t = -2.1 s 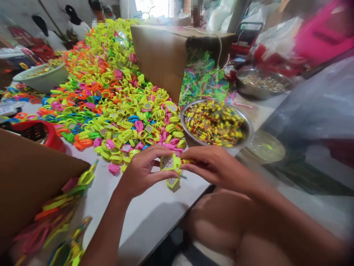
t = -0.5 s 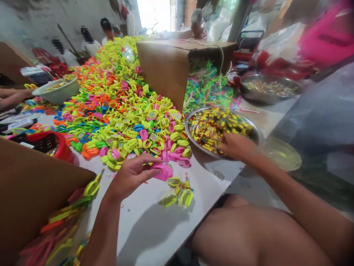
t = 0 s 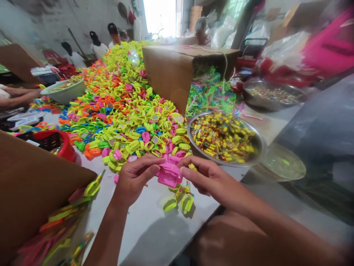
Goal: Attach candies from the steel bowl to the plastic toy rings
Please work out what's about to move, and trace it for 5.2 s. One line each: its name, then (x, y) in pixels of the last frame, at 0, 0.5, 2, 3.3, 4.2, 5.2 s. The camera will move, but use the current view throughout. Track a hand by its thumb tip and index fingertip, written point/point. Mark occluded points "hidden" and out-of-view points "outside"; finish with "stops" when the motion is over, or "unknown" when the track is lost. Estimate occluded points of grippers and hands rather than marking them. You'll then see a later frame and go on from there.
pink toy watch ring: (170, 174) (174, 179) (180, 182) (176, 183) (184, 185) (180, 185)
yellow wrapped candy: (192, 168) (198, 172) (201, 173) (197, 178) (205, 182) hidden
left hand: (159, 167)/(163, 160) (164, 180)/(163, 169) (166, 188)/(175, 180) (162, 184)/(171, 177) (171, 195)/(181, 189) (167, 192)/(176, 182)
right hand: (178, 170)/(178, 176) (187, 179)/(193, 188) (186, 181)/(192, 188) (181, 182)/(188, 189) (187, 198)/(194, 190) (191, 188)/(185, 184)

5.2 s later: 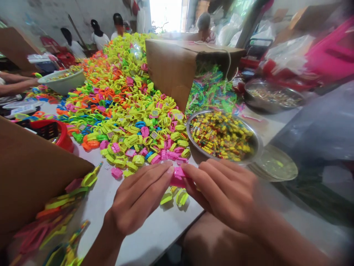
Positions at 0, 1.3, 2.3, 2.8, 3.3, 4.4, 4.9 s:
pink toy watch ring: (178, 177) (179, 160) (188, 193) (168, 206) (160, 192) (163, 186) (163, 186)
yellow toy watch ring: hidden hidden hidden hidden (138, 162) (177, 166) (183, 175)
left hand: (164, 183)/(174, 173) (176, 165)/(174, 150) (187, 189)/(191, 171) (195, 207)/(199, 182) (129, 166)/(136, 163) (176, 175)/(176, 168) (181, 177)/(187, 171)
right hand: (188, 179)/(183, 176) (188, 167)/(185, 160) (196, 188)/(193, 177) (204, 196)/(195, 188) (178, 187)/(179, 185) (210, 152)/(208, 149) (216, 143)/(217, 144)

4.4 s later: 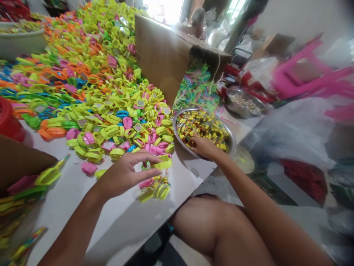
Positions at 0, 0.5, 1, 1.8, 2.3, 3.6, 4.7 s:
yellow toy watch ring: (161, 163) (168, 172) (164, 157) (166, 157) (164, 168) (153, 180) hidden
yellow and red wrapped candy: hidden (199, 150) (179, 163) (179, 161) (176, 168) hidden hidden
left hand: (161, 172)/(161, 164) (166, 174)/(173, 168) (163, 161)/(166, 148) (167, 167)/(169, 149) (163, 178)/(171, 161) (156, 160)/(156, 157) (162, 164)/(166, 157)
right hand: (192, 148)/(191, 146) (200, 141)/(200, 141) (171, 166)/(170, 163) (176, 168)/(169, 155) (175, 173)/(171, 172) (193, 143)/(195, 140) (176, 163)/(172, 158)

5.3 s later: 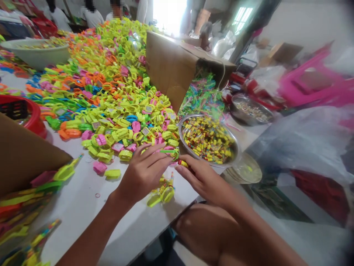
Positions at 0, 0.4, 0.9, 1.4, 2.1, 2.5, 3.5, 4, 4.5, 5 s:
green toy watch ring: (170, 154) (171, 157) (166, 164) (140, 197) (144, 197) stops
yellow toy watch ring: (112, 174) (112, 174) (112, 174) (113, 176) (140, 161) (160, 165) (160, 143) (160, 144) (163, 148) (168, 154)
left hand: (166, 164)/(174, 161) (168, 170)/(177, 165) (170, 172)/(174, 169) (110, 179)/(116, 171) (139, 170)/(138, 168) (158, 174)/(164, 169) unknown
right hand: (176, 168)/(177, 171) (178, 167)/(179, 173) (177, 169)/(186, 178) (155, 192)/(152, 188) (203, 151)/(204, 150) (198, 151)/(199, 148) (170, 159)/(164, 162) (175, 155)/(173, 168) (174, 158)/(168, 164) (171, 159)/(174, 166)

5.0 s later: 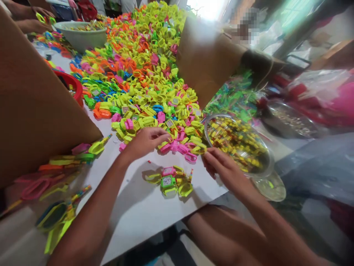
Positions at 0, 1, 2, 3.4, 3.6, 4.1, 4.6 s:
yellow toy watch ring: hidden (152, 143) (187, 150) (194, 156) (194, 156) (199, 159) (201, 160)
yellow toy watch ring: hidden hidden (187, 159) (193, 165) (193, 164) (197, 165) (200, 165)
left hand: (171, 137)/(171, 139) (151, 144)/(155, 141) (180, 160)/(198, 145) (184, 164)/(208, 152) (184, 163)/(208, 152) (186, 161)/(213, 154) (189, 158)/(212, 155)
right hand: (203, 155)/(203, 162) (231, 147)/(229, 149) (211, 153)/(205, 162) (210, 161)/(201, 157) (210, 163)/(201, 159) (216, 162)/(207, 160) (212, 167)/(209, 156)

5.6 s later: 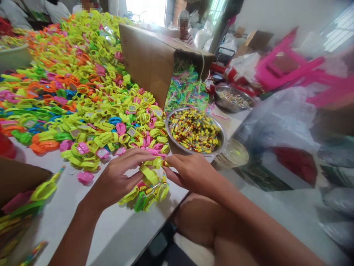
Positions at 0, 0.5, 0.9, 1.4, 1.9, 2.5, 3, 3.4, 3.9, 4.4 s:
yellow toy watch ring: (157, 163) (152, 176) hidden hidden hidden hidden hidden hidden hidden hidden
yellow toy watch ring: (149, 175) (133, 174) (148, 176) (157, 165) (156, 155) (148, 147) (150, 148) (155, 153) (132, 185) hidden
yellow toy watch ring: hidden hidden hidden hidden hidden hidden hidden hidden (127, 168) (131, 160)
yellow and red wrapped candy: hidden hidden hidden hidden (169, 155) (162, 146) (162, 151) hidden hidden hidden
left hand: (144, 168)/(156, 160) (135, 166)/(135, 169) (147, 175)/(148, 176) (152, 161)/(156, 167) (151, 154)/(157, 156) (143, 153)/(149, 151) (149, 160)/(156, 153) (154, 165)/(162, 159) (128, 154)/(129, 155) (131, 161)/(127, 163)
right hand: (165, 169)/(167, 166) (154, 172)/(155, 168) (179, 138)/(177, 138) (179, 132)/(177, 131) (165, 165)/(162, 154) (164, 149)/(161, 152) (163, 150)/(173, 164) (164, 154)/(170, 165) (142, 184)/(143, 185) (182, 140)/(184, 141)

